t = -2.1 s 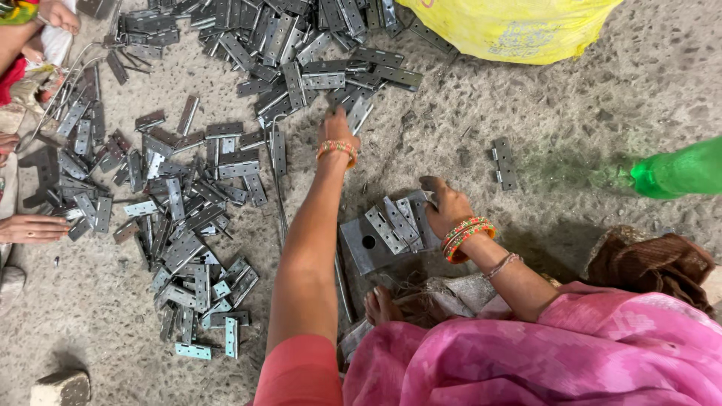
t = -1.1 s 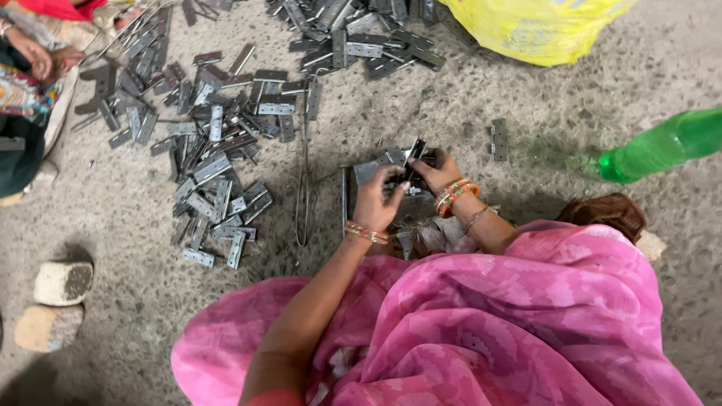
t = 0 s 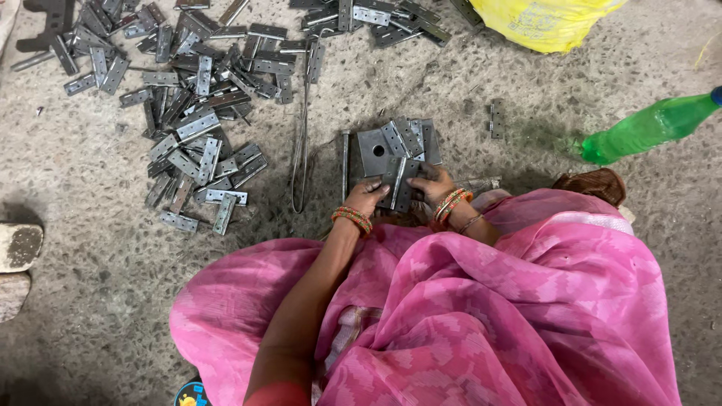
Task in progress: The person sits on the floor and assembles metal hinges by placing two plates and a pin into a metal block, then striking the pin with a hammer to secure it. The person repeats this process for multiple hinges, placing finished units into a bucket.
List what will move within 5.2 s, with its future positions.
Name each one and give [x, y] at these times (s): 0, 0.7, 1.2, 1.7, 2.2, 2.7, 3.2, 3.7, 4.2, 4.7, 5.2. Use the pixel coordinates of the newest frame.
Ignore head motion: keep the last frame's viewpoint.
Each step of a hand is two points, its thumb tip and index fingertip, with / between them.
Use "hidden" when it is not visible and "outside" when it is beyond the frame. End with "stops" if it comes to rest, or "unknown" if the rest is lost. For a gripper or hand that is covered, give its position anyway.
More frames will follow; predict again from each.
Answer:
metal hammer: [345, 166] [345, 166] [345, 166] [345, 166] [345, 166] [345, 166] [345, 166] [345, 161] [332, 154] [404, 132] [410, 117]
metal hinge: [398, 183] [385, 156] [390, 148] hidden hidden hidden hidden hidden hidden hidden hidden
stack of metal hinges: [406, 139] [406, 139] [416, 141] [441, 145] [424, 151] [415, 140] stops
left hand: [393, 182]/[398, 176] [393, 154]/[382, 147] [386, 154]/[376, 144] [413, 167]/[416, 153] [415, 173]/[402, 159] [395, 157]/[390, 137] [379, 166]/[381, 133] [337, 193]/[332, 184] [325, 171]/[316, 178] [369, 178]/[367, 170] [369, 174]/[368, 161]
right hand: [407, 177]/[409, 161] [424, 145]/[433, 139] [416, 153]/[429, 152] [412, 161]/[426, 163] [406, 163]/[425, 167] [393, 161]/[414, 145] [396, 159]/[400, 142] [396, 156]/[401, 140] [390, 163]/[396, 147] stops

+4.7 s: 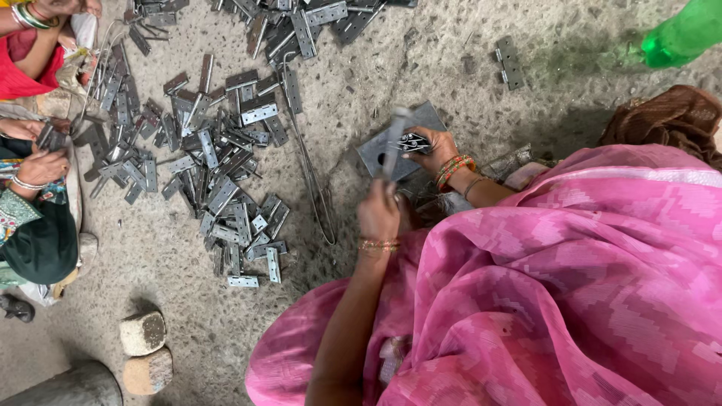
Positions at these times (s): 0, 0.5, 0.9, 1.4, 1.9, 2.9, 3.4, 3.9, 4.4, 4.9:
metal hammer: [393, 147] [385, 143] [386, 144] [396, 142] [382, 139] [371, 137] [387, 135] [364, 149] [366, 159] [366, 155]
stack of metal hinges: [412, 143] [411, 142] [410, 142] [415, 142] [411, 142] [414, 140] [416, 139] [429, 125] [430, 119] [446, 115]
left hand: [389, 184]/[385, 175] [383, 186]/[378, 173] [383, 192]/[377, 177] [387, 189]/[380, 169] [379, 187]/[371, 168] [370, 181]/[364, 167] [383, 180]/[379, 166] [371, 167]/[368, 165] [366, 178]/[369, 180] [387, 157]/[375, 154]
right hand: [405, 157]/[404, 137] [405, 157]/[404, 135] [405, 157]/[404, 137] [408, 156]/[406, 133] [406, 156]/[407, 137] [408, 156]/[409, 135] [410, 155]/[410, 135] [418, 138]/[426, 110] [418, 124]/[422, 111] [441, 84]/[443, 86]

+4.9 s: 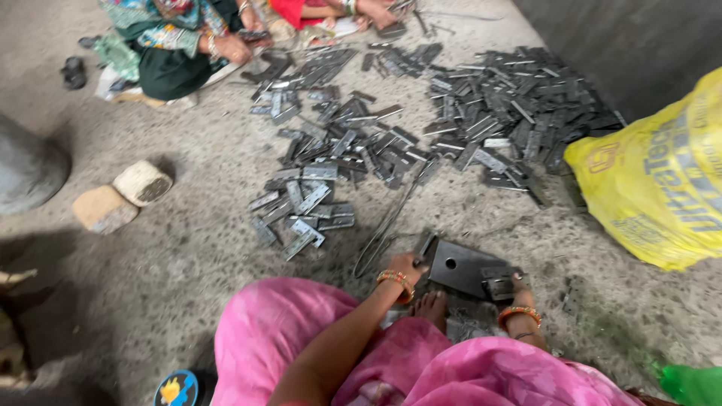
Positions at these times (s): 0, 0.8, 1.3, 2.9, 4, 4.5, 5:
metal hammer: [422, 250] [416, 266] stops
stack of metal hinges: [498, 283] [451, 284] [450, 283] [245, 221] hidden hidden hidden
left hand: [430, 266]/[423, 257] [459, 317]/[460, 305] [463, 318]/[465, 298] [241, 210]/[241, 203] [430, 289]/[433, 288] [531, 309]/[523, 287] [536, 297]/[545, 289]
right hand: [512, 263]/[509, 266] [448, 285]/[452, 289] [442, 297]/[445, 287] unknown

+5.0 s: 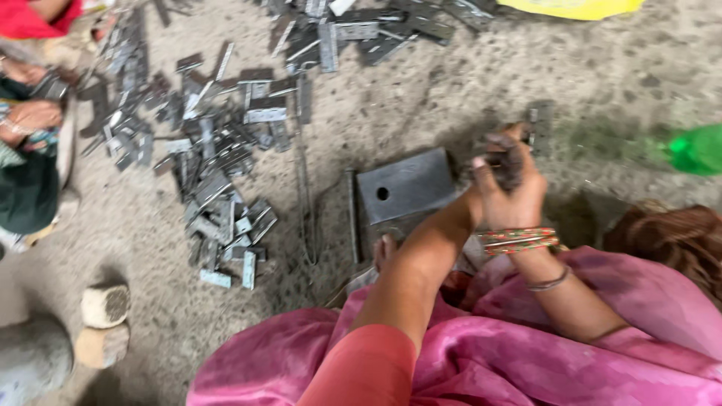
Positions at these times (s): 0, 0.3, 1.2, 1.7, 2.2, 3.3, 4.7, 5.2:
long wire hook: [303, 175] [303, 175] [309, 166] [347, 94] outside [377, 118] [333, 64] [362, 34]
left hand: [504, 142]/[511, 125] [402, 148]/[407, 133] [325, 217]/[319, 208] [365, 152]/[335, 114] [370, 6]/outside [373, 176]/[357, 133] [336, 128]/[320, 93] [366, 109]/[356, 91]
right hand: [478, 159]/[495, 131] [481, 156]/[492, 132] [473, 156]/[483, 132] [474, 160]/[483, 135] [462, 179]/[471, 152] [465, 162]/[476, 136] [472, 155]/[483, 130] [469, 156]/[479, 130]

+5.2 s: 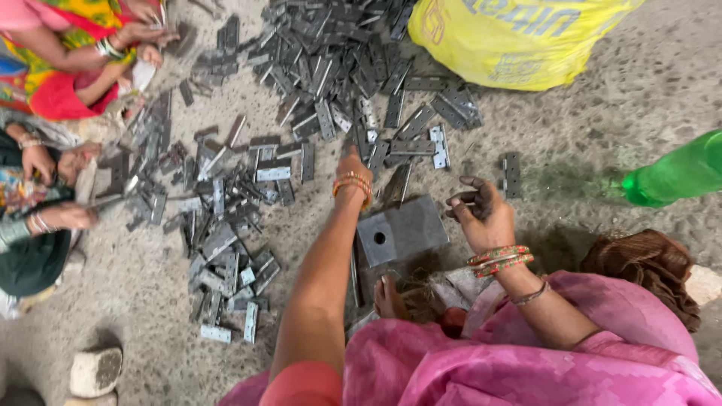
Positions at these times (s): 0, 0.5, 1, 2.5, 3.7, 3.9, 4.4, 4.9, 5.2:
long wire hook: [355, 107] [350, 124] [359, 215] [434, 175] [344, 149] [362, 192] [320, 166] [373, 198] [350, 136]
left hand: [361, 168]/[351, 153] [353, 186]/[342, 159] [356, 277]/[345, 241] [433, 238]/[418, 200] [366, 213]/[345, 190] [368, 252]/[353, 221] [340, 236]/[318, 208] [377, 296]/[355, 258] [364, 220]/[341, 186]
right hand: [455, 201]/[461, 179] [455, 201]/[462, 178] [496, 180]/[505, 164] [529, 171]/[545, 152] [510, 171]/[523, 152] stops

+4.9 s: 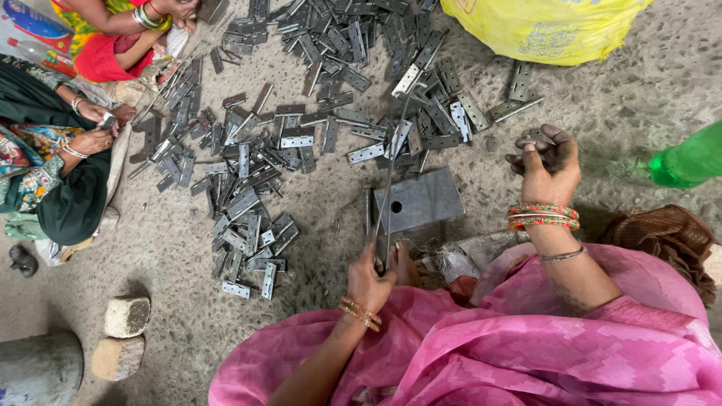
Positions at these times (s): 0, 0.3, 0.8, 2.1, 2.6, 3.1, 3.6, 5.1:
long wire hook: [393, 169] [374, 108] [405, 131] [385, 235] [358, 215] [309, 184] stops
left hand: [390, 264]/[371, 226] [382, 192]/[362, 158] [411, 195]/[396, 160] [392, 267]/[376, 234] [375, 280]/[353, 251] [329, 241]/[304, 214] [356, 218]/[346, 207] [419, 142]/[419, 135]
right hand: [531, 147]/[546, 130] [531, 148]/[546, 130] [522, 148]/[536, 130] [530, 143]/[544, 127] [525, 144]/[538, 128] [540, 144]/[556, 131] [560, 132]/[564, 128] [475, 167]/[487, 158]

